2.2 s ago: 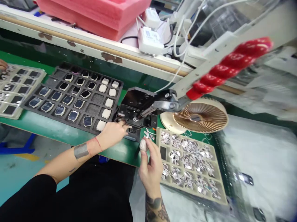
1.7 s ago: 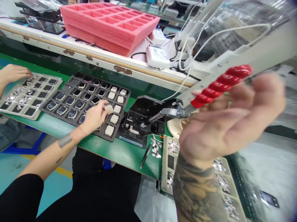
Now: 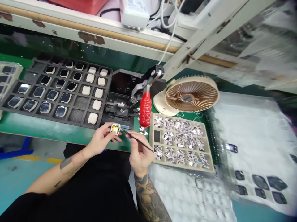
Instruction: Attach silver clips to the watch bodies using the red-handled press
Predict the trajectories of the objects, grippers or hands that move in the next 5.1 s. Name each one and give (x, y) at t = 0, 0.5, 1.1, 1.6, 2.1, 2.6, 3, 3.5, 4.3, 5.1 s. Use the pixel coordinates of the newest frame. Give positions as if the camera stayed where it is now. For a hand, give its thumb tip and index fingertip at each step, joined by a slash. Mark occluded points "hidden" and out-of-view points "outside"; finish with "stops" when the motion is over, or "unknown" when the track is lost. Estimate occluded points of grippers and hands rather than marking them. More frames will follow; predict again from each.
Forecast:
black tweezers: (138, 141) (133, 133) (143, 142) (143, 143) (255, 186) (155, 144) (132, 132) stops
smartwatch body: (116, 129) (116, 131) (114, 127) (117, 133) (117, 133) (116, 132) (115, 132) (116, 134) (120, 135) (119, 137)
small silver clip: hidden hidden hidden hidden hidden hidden hidden hidden (154, 137) (124, 134)
thin white liner ring: hidden hidden hidden (127, 140) (209, 212) hidden hidden hidden hidden hidden
left hand: (118, 131)/(118, 127) (117, 134)/(119, 124) (116, 129)/(116, 123) (119, 128)/(119, 126) (121, 133)/(120, 127) (119, 135)/(117, 131) (118, 135)/(117, 130) (119, 138)/(119, 129) (123, 138)/(123, 137) (123, 138)/(120, 141)
right hand: (132, 139)/(130, 135) (127, 134)/(125, 132) (138, 140)/(135, 138) (137, 140)/(133, 137) (240, 179)/(223, 179) (158, 147)/(158, 139) (139, 141)/(136, 131) (178, 136)/(174, 130) (157, 138)/(156, 137) (125, 134)/(125, 133)

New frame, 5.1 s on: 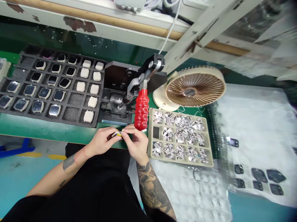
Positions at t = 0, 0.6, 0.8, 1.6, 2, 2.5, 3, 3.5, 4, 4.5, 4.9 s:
red press handle: (142, 110) (142, 110) (142, 110) (142, 110) (142, 110) (142, 110) (142, 110) (165, 122) outside stops
smartwatch body: (117, 134) (111, 131) (113, 131) (118, 132) (120, 132) (105, 128) (111, 126) (109, 137) (93, 126) (117, 121) (128, 128)
white watch back cover: hidden hidden hidden (211, 208) (237, 203) (107, 128) (111, 125) (109, 137) (93, 126) (117, 121) (128, 128)
left hand: (121, 136)/(118, 139) (117, 133)/(115, 136) (115, 134)/(112, 133) unknown
right hand: (122, 133)/(122, 131) (117, 138)/(113, 129) (120, 143)/(120, 132) (206, 200)/(210, 203) (229, 200)/(232, 194) (112, 132)/(108, 126) (116, 127)/(114, 126) (161, 134)/(143, 97) (121, 124)/(115, 116) (124, 126)/(119, 114) (131, 133)/(131, 121)

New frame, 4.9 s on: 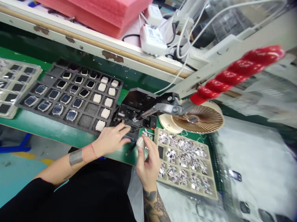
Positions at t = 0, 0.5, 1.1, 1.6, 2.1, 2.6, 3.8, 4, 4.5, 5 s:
red press handle: (237, 74) (225, 74) (157, 129) stops
black tweezers: (131, 148) (131, 148) (131, 148) (131, 150) (150, 158) (141, 155) (148, 154) (144, 151) (145, 150) (146, 153)
smartwatch body: (140, 143) (117, 129) hidden hidden hidden hidden hidden hidden hidden hidden
smartwatch body: (71, 115) (71, 115) (71, 114) (67, 112) (118, 143) (121, 143) (120, 142) stops
white watch back cover: (140, 143) (117, 129) hidden hidden hidden hidden hidden hidden hidden hidden
left hand: (128, 139)/(130, 131) (91, 109)/(92, 104) (74, 117)/(70, 112) (70, 113)/(68, 113) (122, 146)/(121, 136) (124, 148)/(125, 138) (122, 146)/(123, 134) (123, 146)/(123, 135) (124, 145)/(124, 137) (124, 139)/(123, 134)

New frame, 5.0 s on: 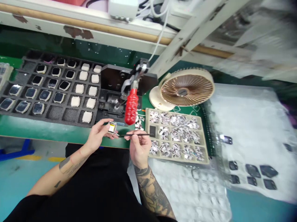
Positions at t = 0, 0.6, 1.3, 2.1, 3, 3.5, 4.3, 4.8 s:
black tweezers: (136, 135) (268, 158) (129, 127) stops
smartwatch body: (111, 128) (115, 131) (114, 130) (120, 136) (115, 134) (112, 130) (113, 129) (110, 137)
white watch back cover: hidden hidden hidden hidden hidden hidden outside (118, 144)
left hand: (111, 126)/(113, 121) (117, 132)/(116, 126) (115, 132)/(114, 127) (120, 136)/(121, 136) (119, 135)/(117, 137) (118, 133)/(115, 119) (119, 138)/(115, 123) (113, 141)/(112, 129)
right hand: (133, 135)/(134, 134) (259, 147)/(253, 141) (158, 139)/(151, 130) (143, 134)/(143, 133) (120, 139)/(116, 129) (151, 179)/(152, 173) outside/(181, 220) (121, 147)/(120, 143)

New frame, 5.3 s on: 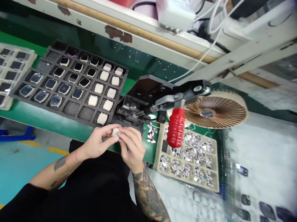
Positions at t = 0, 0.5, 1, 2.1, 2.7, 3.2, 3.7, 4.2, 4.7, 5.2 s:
red press handle: (176, 128) (176, 128) hidden (296, 46) (292, 49) (168, 115) (171, 126) stops
black tweezers: (143, 132) (143, 132) (143, 132) (143, 132) (143, 132) (143, 132) (143, 137) (159, 163) (149, 150) (149, 147)
smartwatch body: (116, 132) (128, 137) (122, 141) (144, 136) (131, 124) hidden hidden hidden hidden hidden
smartwatch body: (77, 94) (77, 94) (77, 94) (77, 94) (77, 94) (76, 93) (95, 101) (129, 140) stops
white watch back cover: (116, 132) (128, 136) (122, 141) (144, 136) (131, 124) hidden hidden hidden hidden hidden
left hand: (118, 137)/(122, 126) (123, 140)/(129, 133) (125, 147)/(122, 135) (126, 120)/(128, 120) (89, 114)/(91, 104) (80, 99)/(76, 94) (97, 102)/(95, 102) (130, 143)/(130, 133) stops
right hand: (120, 139)/(117, 133) (131, 138)/(126, 135) unknown

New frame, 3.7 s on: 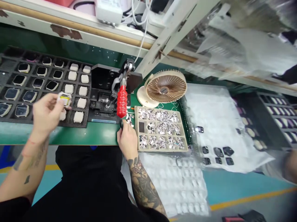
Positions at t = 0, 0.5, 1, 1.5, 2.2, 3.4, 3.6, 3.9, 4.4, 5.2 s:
black tweezers: (122, 124) (134, 140) (126, 133) (125, 130) (148, 133) (123, 126) stops
smartwatch body: (65, 100) (107, 129) (107, 129) (107, 129) (103, 126) (106, 129) (106, 128) (106, 128) (108, 129) (108, 132)
small silver clip: hidden hidden hidden hidden hidden hidden hidden (155, 126) (152, 125) (110, 129)
left hand: (66, 100)/(65, 101) (108, 132)/(108, 124) (108, 133)/(109, 124) (108, 132)/(109, 124) (105, 124)/(104, 119) (107, 130)/(107, 126) (107, 130)/(106, 124) (107, 130)/(105, 125) (110, 131)/(110, 129) (112, 134)/(108, 138)
right hand: (122, 129)/(122, 121) (125, 137)/(124, 131) (117, 131)/(115, 128) (117, 130)/(116, 127) (148, 134)/(144, 136) (158, 129)/(153, 127) (159, 127)/(154, 126) (158, 128)/(153, 126) (154, 128)/(153, 126) (113, 129)/(109, 129)

